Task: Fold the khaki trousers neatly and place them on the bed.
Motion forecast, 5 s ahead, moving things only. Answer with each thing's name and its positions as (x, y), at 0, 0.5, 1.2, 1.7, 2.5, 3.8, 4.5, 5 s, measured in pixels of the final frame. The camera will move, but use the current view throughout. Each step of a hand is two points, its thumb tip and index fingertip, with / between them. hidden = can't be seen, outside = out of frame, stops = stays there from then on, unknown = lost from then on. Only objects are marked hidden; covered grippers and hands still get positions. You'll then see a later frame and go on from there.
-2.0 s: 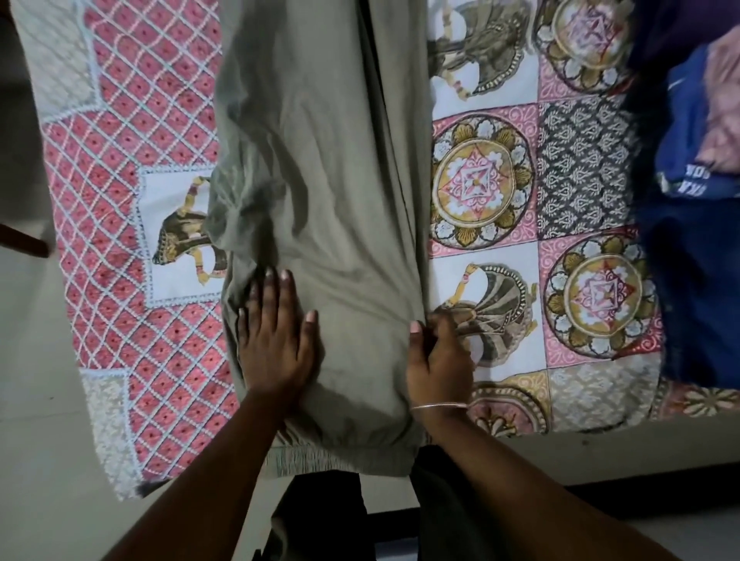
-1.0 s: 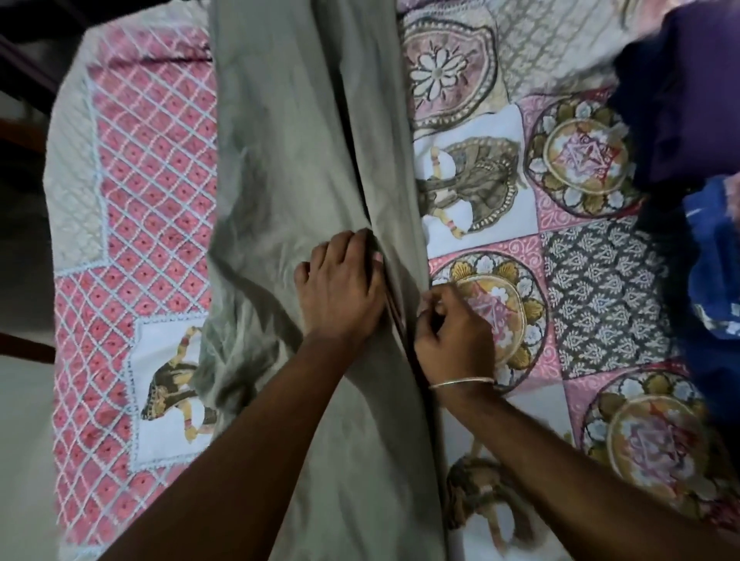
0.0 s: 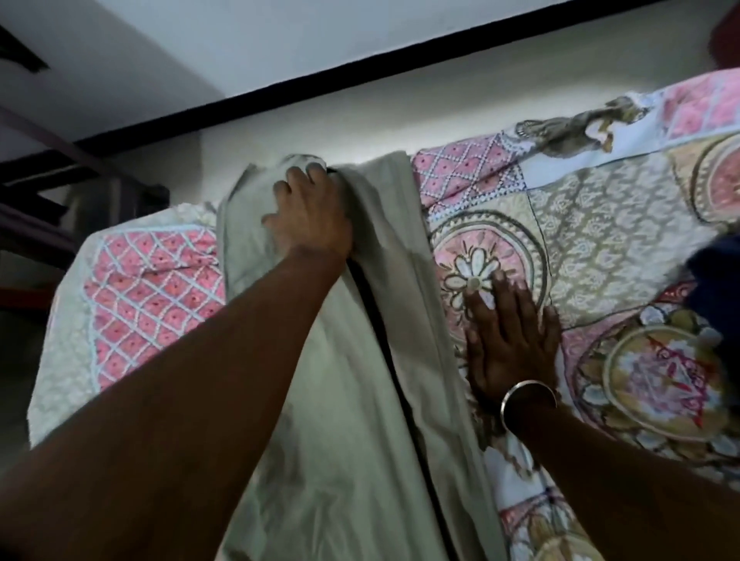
khaki trousers: (353, 428) (353, 397) (360, 395) (353, 393) (359, 383) (366, 389) (364, 397) (357, 388)
left hand: (328, 211)/(309, 173) (335, 120)/(324, 125) (313, 176)/(279, 185) (237, 181)/(225, 181) (414, 249)/(422, 250) (459, 407)/(460, 409) (327, 270)/(310, 235) (291, 165)/(251, 181)

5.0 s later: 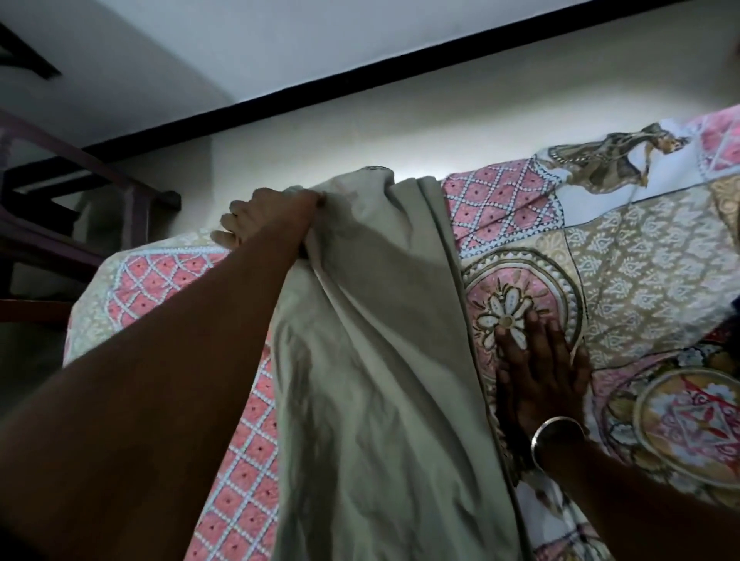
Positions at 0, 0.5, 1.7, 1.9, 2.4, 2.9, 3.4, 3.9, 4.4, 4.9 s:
khaki trousers: (382, 422) (380, 412) (385, 381) (385, 437) outside hidden outside outside outside outside
left hand: (315, 192)/(272, 205) (335, 195)/(318, 194) (326, 155)/(307, 125) (340, 232)/(315, 189) outside unknown
right hand: (505, 366)/(507, 323) (502, 366)/(504, 322) (501, 363)/(502, 320) (499, 362)/(500, 322) (544, 452)/(537, 426) outside outside outside outside outside

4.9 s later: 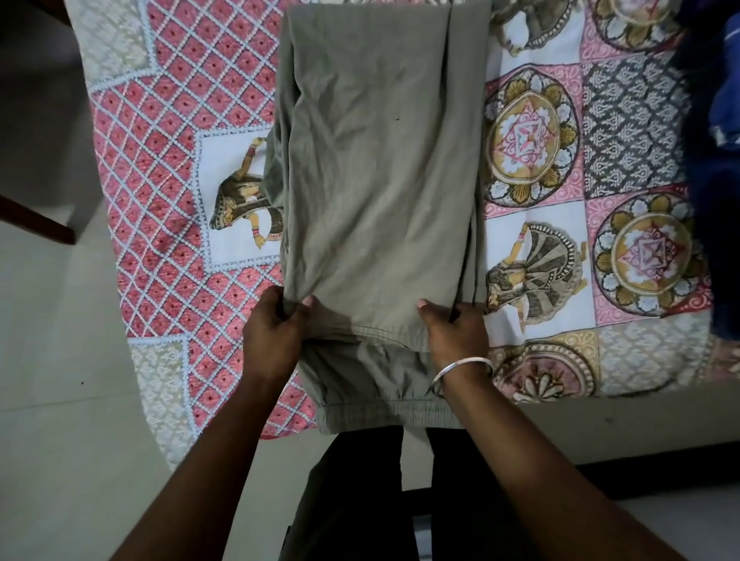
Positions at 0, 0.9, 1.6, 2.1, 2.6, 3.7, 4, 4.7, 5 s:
khaki trousers: (382, 208) (388, 231) (392, 247) (391, 236) (390, 229) (392, 348) (389, 348) (391, 345) (395, 349)
left hand: (312, 295)/(304, 300) (320, 397)/(312, 402) (358, 142)/(323, 106) (391, 76)/(380, 52) (318, 37)/(306, 44) (327, 450)/(354, 405) (335, 402)/(333, 374) (392, 283)/(378, 238) (441, 282)/(418, 265)
right hand: (414, 296)/(426, 305) (442, 387)/(452, 363) (417, 138)/(444, 96) (451, 68)/(452, 41) (454, 57)/(454, 48) (476, 431)/(449, 418) (441, 394)/(439, 377) (477, 251)/(477, 264) (496, 256)/(497, 261)

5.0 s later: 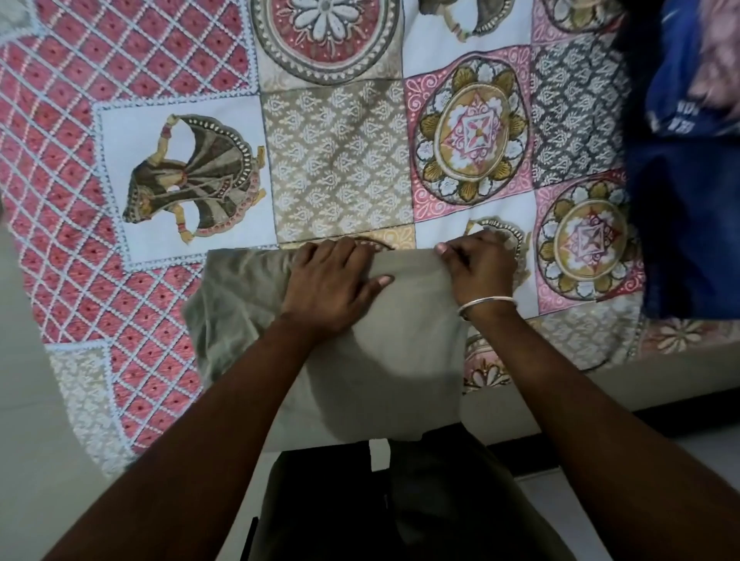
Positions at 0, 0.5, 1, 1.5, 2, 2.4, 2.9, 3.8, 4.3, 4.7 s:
khaki trousers: (341, 345) (325, 353) (316, 340) (339, 331) (356, 324) (373, 331) (361, 330) (664, 280) (637, 233) (631, 231)
left hand: (385, 274)/(364, 256) (444, 276)/(421, 274) (369, 233)/(365, 209) (223, 337)/(241, 344) (287, 395)/(250, 392) (258, 386)/(266, 372) (294, 346)/(295, 333) outside outside/(732, 199) outside/(719, 264)
right hand: (443, 245)/(444, 250) (442, 331)/(451, 313) (427, 326)/(427, 314) (413, 333)/(423, 325) (246, 348)/(212, 304) (202, 326)/(251, 294) (382, 334)/(408, 332) outside outside outside

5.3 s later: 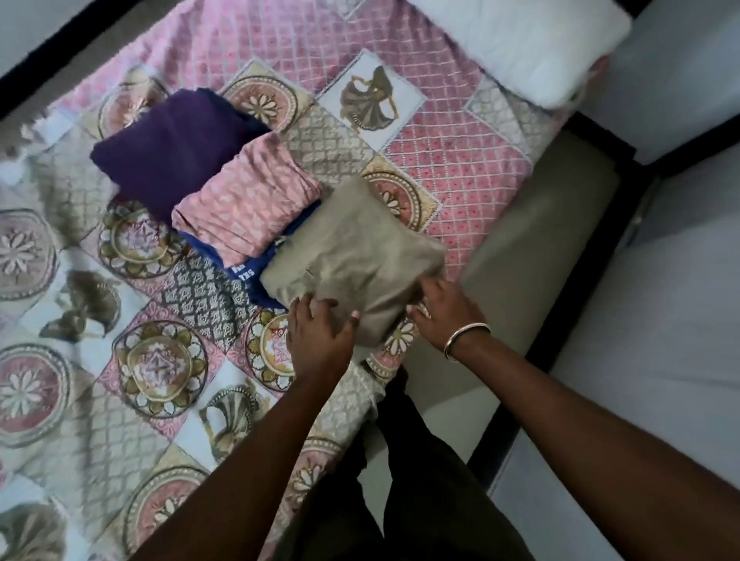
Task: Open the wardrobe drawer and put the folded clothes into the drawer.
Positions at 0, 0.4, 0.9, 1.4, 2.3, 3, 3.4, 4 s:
left hand: (355, 312)/(336, 305) (489, 437)/(470, 393) outside outside outside outside outside outside
right hand: (411, 310)/(419, 286) (506, 465)/(511, 455) outside outside outside outside outside outside

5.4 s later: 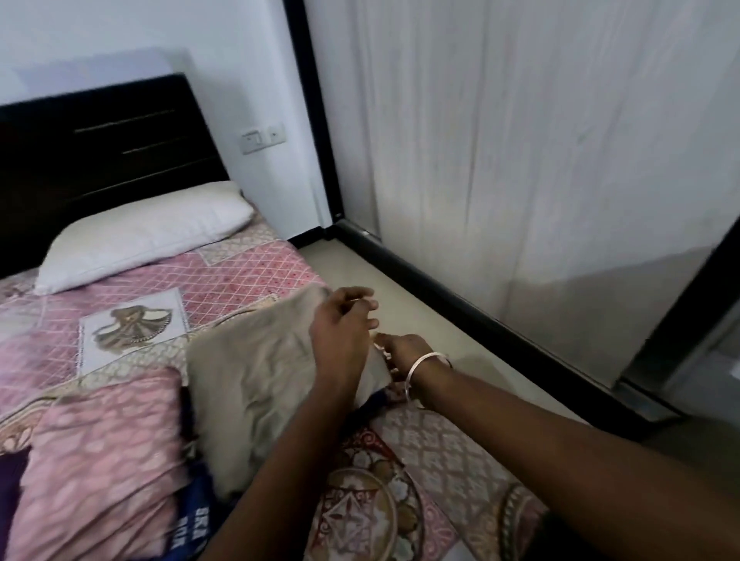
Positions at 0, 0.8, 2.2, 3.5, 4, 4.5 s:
khaki trousers: (272, 376) (273, 365) outside outside outside outside
folded dark blue jeans: (370, 407) (347, 425) outside hidden hidden hidden
left hand: (366, 305)/(375, 294) (301, 338)/(306, 332) outside outside outside outside
right hand: (362, 326)/(368, 349) (321, 360)/(319, 362) outside outside outside outside

